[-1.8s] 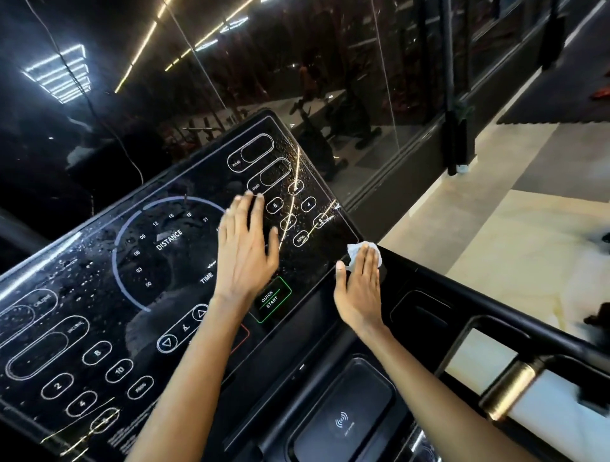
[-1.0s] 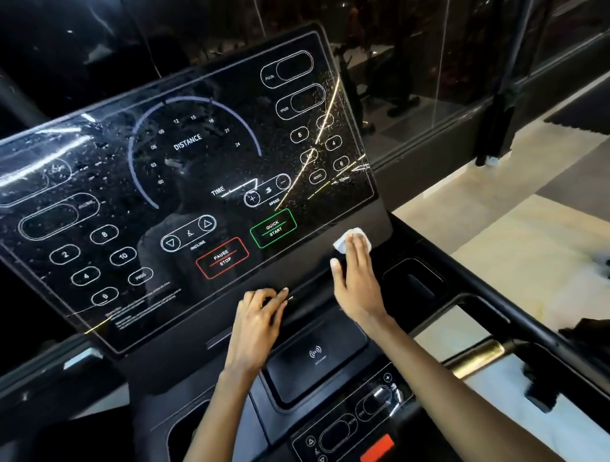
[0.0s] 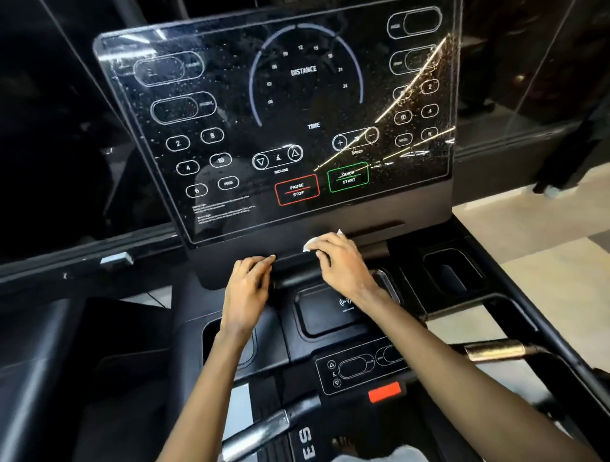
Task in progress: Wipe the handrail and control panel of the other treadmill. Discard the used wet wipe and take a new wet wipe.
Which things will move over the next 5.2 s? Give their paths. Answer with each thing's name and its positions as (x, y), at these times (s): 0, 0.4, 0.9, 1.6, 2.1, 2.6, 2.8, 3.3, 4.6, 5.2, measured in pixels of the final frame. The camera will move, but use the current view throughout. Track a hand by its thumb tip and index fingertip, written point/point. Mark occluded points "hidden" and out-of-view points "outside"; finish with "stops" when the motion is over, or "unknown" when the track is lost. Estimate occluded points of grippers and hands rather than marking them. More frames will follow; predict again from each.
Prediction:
white wet wipe: (319, 242) (274, 257) (334, 258) (365, 246) (391, 236) (407, 263) (467, 268) outside hidden hidden
left hand: (266, 270)/(271, 256) (232, 281)/(224, 262) (224, 281)/(185, 261) (221, 284)/(186, 263) (223, 283)/(189, 264) (262, 305)/(271, 295) (316, 292)/(326, 280) (493, 231)/(503, 208) unknown
right hand: (325, 254)/(310, 249) (291, 258)/(268, 259) (330, 261)/(334, 256) (355, 246)/(359, 244) (386, 237)/(389, 235) (412, 261)/(401, 254) (450, 262)/(448, 259) outside unknown

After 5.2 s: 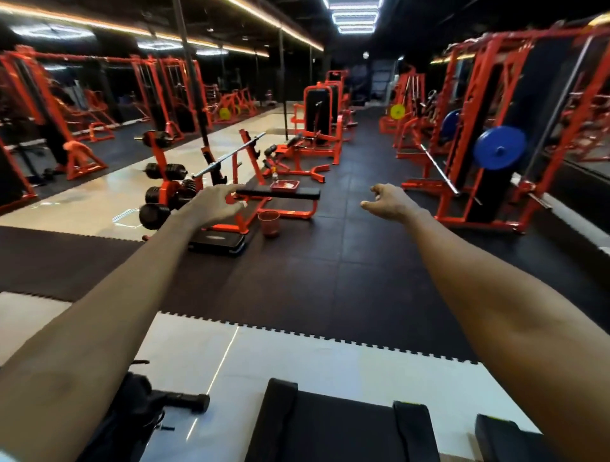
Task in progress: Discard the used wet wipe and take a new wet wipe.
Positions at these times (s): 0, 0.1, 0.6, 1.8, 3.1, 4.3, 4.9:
white wet wipe: hidden hidden hidden hidden hidden (279, 211) (274, 228)
left hand: (243, 207)/(244, 188) (250, 200)/(251, 183) (265, 177)/(263, 164) (263, 171)/(259, 161) (252, 164)/(250, 158) (256, 189)/(254, 191) (258, 207)/(257, 207)
right hand: (363, 203)/(375, 191) (356, 197)/(367, 185) (349, 168)/(356, 157) (310, 164)/(313, 157) (277, 161)/(278, 160) (269, 188)/(271, 189) (269, 204)/(270, 205)

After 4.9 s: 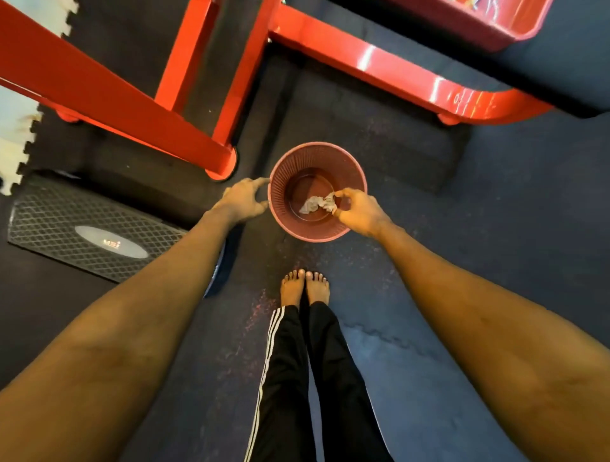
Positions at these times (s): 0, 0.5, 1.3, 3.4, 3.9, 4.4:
left hand: (269, 205)/(268, 180) (286, 199)/(279, 169) (505, 71)/(469, 32) (460, 69)/(428, 58) (452, 85)/(421, 75) (450, 94)/(420, 85)
right hand: (336, 214)/(337, 198) (372, 207)/(370, 189) outside unknown

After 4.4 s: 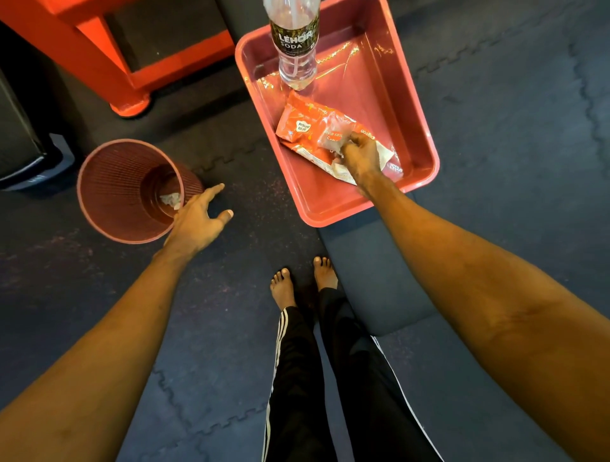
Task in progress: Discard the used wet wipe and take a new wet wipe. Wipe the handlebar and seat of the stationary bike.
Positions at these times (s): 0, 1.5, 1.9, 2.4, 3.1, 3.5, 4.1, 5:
orange and white wet wipe packet: (331, 139) (365, 363) hidden hidden hidden hidden hidden hidden

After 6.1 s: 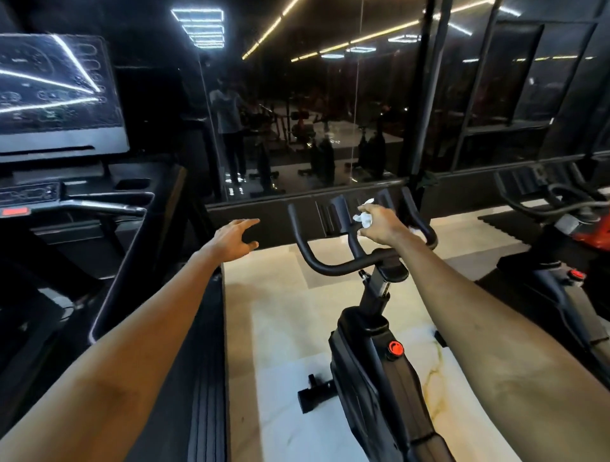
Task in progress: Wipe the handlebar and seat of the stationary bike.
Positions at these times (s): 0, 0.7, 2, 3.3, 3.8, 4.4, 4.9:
white wet wipe: (364, 216) (340, 257) (333, 263) (299, 228) (294, 210) (294, 210) (310, 246)
left hand: (255, 246)/(254, 220) (304, 264)/(308, 248) (301, 251)/(303, 240) (277, 221)/(279, 210) (275, 219)/(277, 208) (280, 217)/(282, 209) (301, 228)/(288, 213)
right hand: (362, 234)/(364, 210) (340, 263)/(337, 256) (337, 266)/(332, 259) (298, 227)/(297, 225) (294, 211)/(294, 208) (294, 210)/(294, 209) (307, 247)/(304, 245)

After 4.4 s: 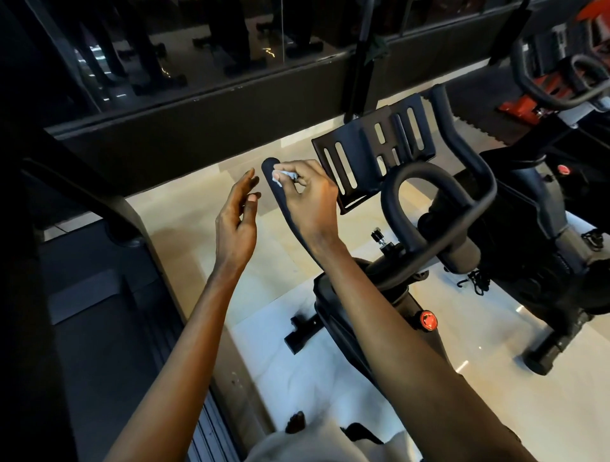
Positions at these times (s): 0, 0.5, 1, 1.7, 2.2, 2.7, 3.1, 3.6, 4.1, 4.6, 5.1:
white wet wipe: (282, 176) (332, 248) (394, 273) (426, 254) (422, 247) (413, 219) (404, 219) (398, 204) (404, 178) (416, 169) (422, 167)
left hand: (253, 195)/(249, 172) (302, 210)/(268, 181) (352, 261)/(350, 253) (400, 277)/(385, 257) (404, 273)/(380, 261) (411, 270)/(387, 251) (419, 267)/(388, 229) (427, 258)/(391, 217) (435, 244)/(394, 205) (421, 225)/(389, 191) (425, 220)/(392, 187)
right hand: (282, 178)/(281, 172) (326, 251)/(320, 249) (395, 277)/(387, 275) (429, 261)/(423, 253) (428, 247)/(422, 243) (422, 215)/(416, 206) (408, 220)/(405, 207) (404, 206)/(400, 201) (405, 179)/(401, 176) (418, 169)/(414, 168) (415, 167)/(410, 163)

